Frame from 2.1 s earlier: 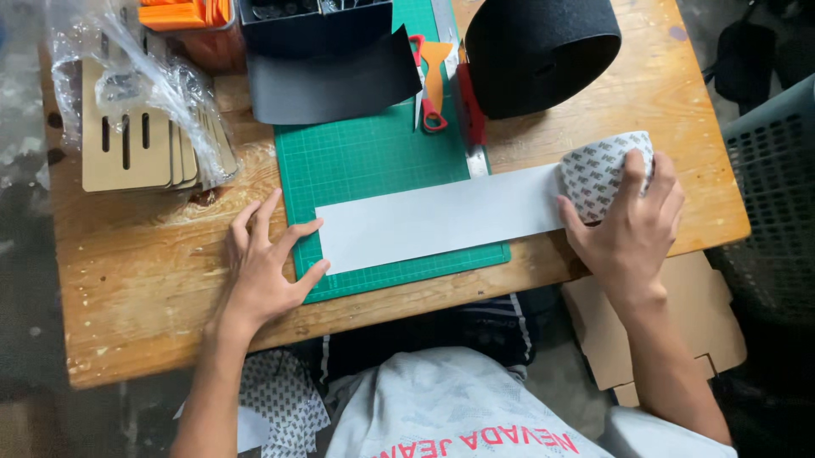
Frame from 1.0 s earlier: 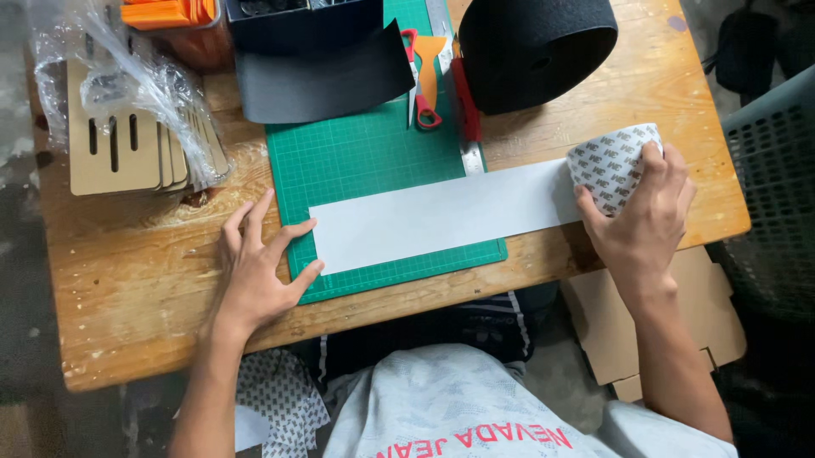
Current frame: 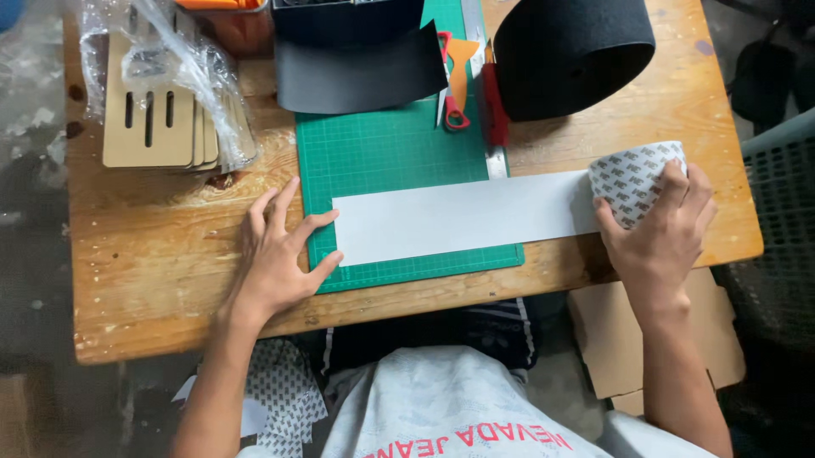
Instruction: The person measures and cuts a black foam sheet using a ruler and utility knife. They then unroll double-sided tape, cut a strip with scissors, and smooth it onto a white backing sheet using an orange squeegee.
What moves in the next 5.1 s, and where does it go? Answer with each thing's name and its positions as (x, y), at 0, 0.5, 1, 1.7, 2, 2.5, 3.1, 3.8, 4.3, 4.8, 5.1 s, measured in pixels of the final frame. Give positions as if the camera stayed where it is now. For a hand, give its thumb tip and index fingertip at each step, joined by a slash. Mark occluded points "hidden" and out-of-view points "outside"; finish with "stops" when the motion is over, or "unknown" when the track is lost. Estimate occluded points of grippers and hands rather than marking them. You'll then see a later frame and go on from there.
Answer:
red-handled scissors: (446, 84) (446, 84) (446, 84) (450, 89) (494, 172) (474, 304) (505, 272) (511, 284) (555, 312) (547, 308) (549, 306)
right hand: (605, 203)/(669, 167) (606, 204)/(671, 169) (592, 191)/(671, 152) (461, 144)/(461, 130) (533, 184)/(534, 182) (508, 308)/(508, 308) (542, 299)/(533, 297) (536, 303)/(541, 282) (558, 337)/(562, 349) (548, 321)/(547, 338) (551, 318)/(551, 340)

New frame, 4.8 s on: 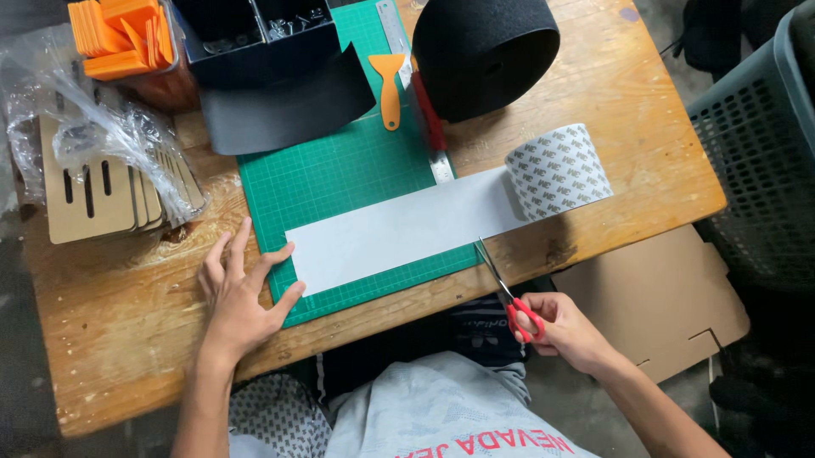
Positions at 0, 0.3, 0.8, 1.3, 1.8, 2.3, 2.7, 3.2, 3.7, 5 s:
red-handled scissors: (511, 299) (511, 297) (517, 289) (504, 299) (499, 297) (496, 299) (496, 299) (515, 310) (402, 103) (374, 91)
right hand: (512, 312)/(518, 328) (514, 309)/(521, 330) (517, 291)/(531, 325) (500, 314)/(523, 330) (495, 318)/(514, 329) (493, 317)/(510, 328) (493, 317)/(512, 329) (517, 344)/(546, 334) (408, 142)/(415, 133) (495, 216)/(532, 156)

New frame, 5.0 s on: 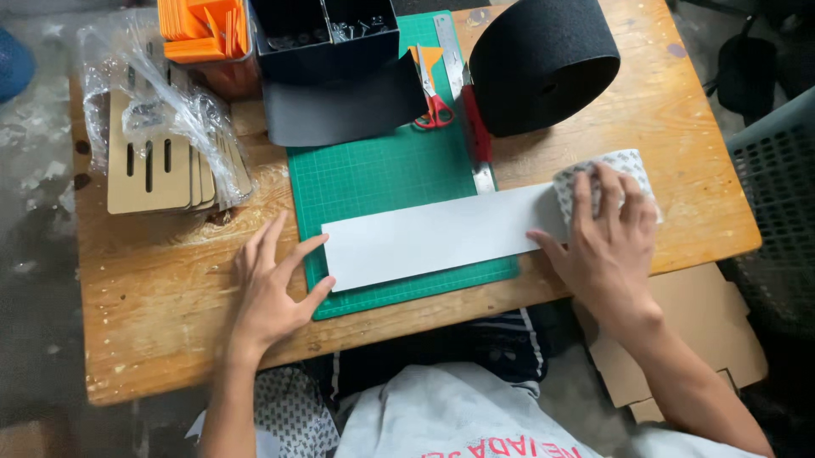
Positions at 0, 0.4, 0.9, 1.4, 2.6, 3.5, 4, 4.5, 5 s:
roll of patterned double-sided tape: (606, 188) (634, 185) (619, 178) (611, 180) (605, 174) (631, 169) (637, 166) stops
left hand: (333, 283)/(327, 240) (291, 280)/(285, 233) (231, 287)/(219, 234) (178, 289)/(148, 229) (416, 306)/(401, 267) (389, 308)/(370, 273) (356, 310)/(340, 283) (338, 306)/(324, 284) (249, 300)/(243, 290)
right hand: (539, 229)/(585, 174) (631, 195)/(650, 183) (621, 192)/(663, 168) (632, 185)/(651, 169) (587, 199)/(641, 164) (617, 177)/(680, 165) (603, 178)/(670, 164) (643, 174)/(649, 172) (617, 178)/(647, 164)

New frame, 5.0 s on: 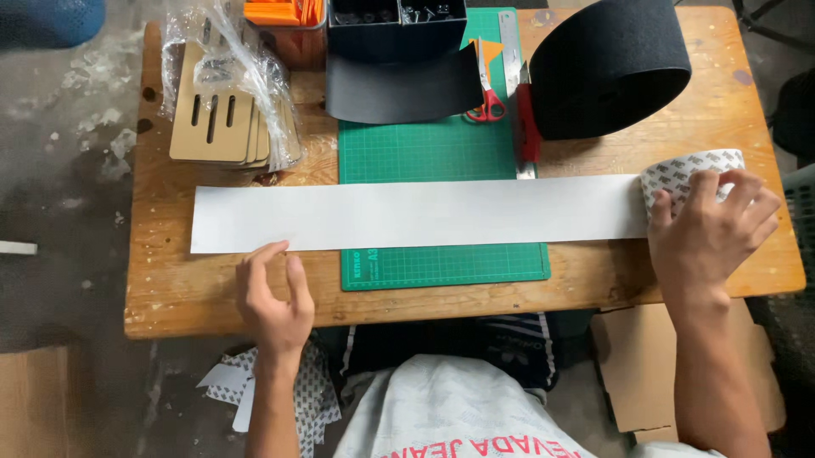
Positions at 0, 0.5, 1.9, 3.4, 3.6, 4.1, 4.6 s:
roll of patterned double-sided tape: (693, 188) (691, 189) (665, 189) stops
left hand: (292, 258)/(288, 247) (211, 243)/(194, 243) (438, 209)/(426, 204) (370, 235)/(371, 227) (372, 236)/(371, 228) stops
right hand: (667, 197)/(703, 186) (662, 198)/(699, 188) (457, 186)/(458, 203) (536, 213)/(544, 231) stops

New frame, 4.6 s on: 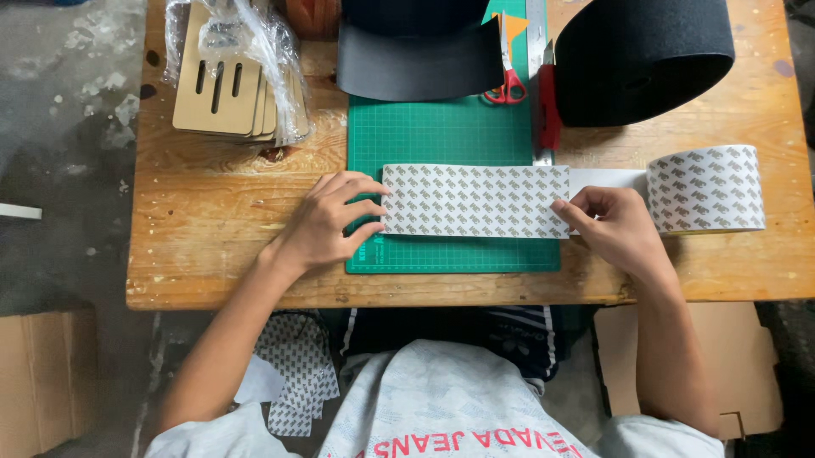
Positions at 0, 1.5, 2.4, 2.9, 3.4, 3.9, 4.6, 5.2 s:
right hand: (559, 206)/(567, 226) (558, 198)/(577, 228) (557, 204)/(563, 216) (556, 205)/(563, 214) (554, 206)/(564, 214) (552, 205)/(563, 214) (552, 204)/(566, 215) (543, 207)/(565, 212)

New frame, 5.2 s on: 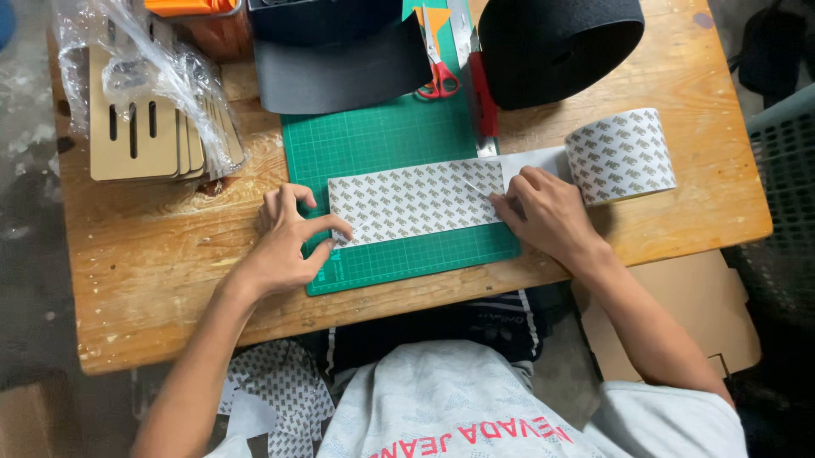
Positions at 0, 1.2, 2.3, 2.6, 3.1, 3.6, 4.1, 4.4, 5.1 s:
red-handled scissors: (436, 67) (436, 67) (436, 67) (435, 62) (438, 61) (442, 98) (457, 60) (454, 68) (454, 68)
orange plastic squeegee: (432, 37) (432, 37) (432, 37) (432, 37) (432, 37) (432, 37) (432, 37) (420, 96) (408, 130)
right hand: (493, 196)/(515, 198) (499, 203)/(478, 168) (464, 120)/(468, 116) (432, 119)/(439, 95) (416, 113)/(433, 83) (435, 127)/(441, 120) (438, 118)/(442, 86) (426, 131)/(430, 107) (423, 150)/(437, 124)

